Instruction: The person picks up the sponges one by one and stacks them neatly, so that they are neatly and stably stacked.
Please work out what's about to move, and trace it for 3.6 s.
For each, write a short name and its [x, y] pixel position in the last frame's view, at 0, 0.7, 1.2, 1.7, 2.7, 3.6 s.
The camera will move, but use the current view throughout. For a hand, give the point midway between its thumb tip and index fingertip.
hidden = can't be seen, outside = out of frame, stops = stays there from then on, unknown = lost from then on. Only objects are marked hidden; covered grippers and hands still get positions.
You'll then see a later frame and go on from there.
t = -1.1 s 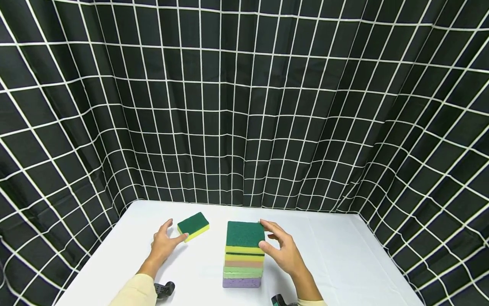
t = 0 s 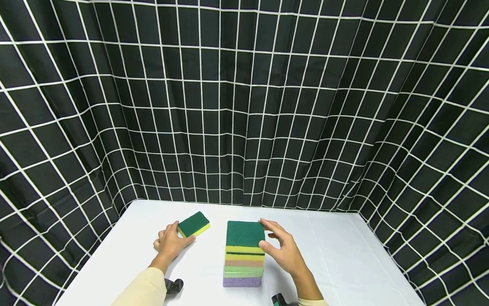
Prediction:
green and yellow sponge: [194, 225] [190, 223] [194, 210] [205, 206] [239, 220] hidden
left hand: [189, 230] [185, 227] [187, 215] [196, 209] [231, 219] unknown

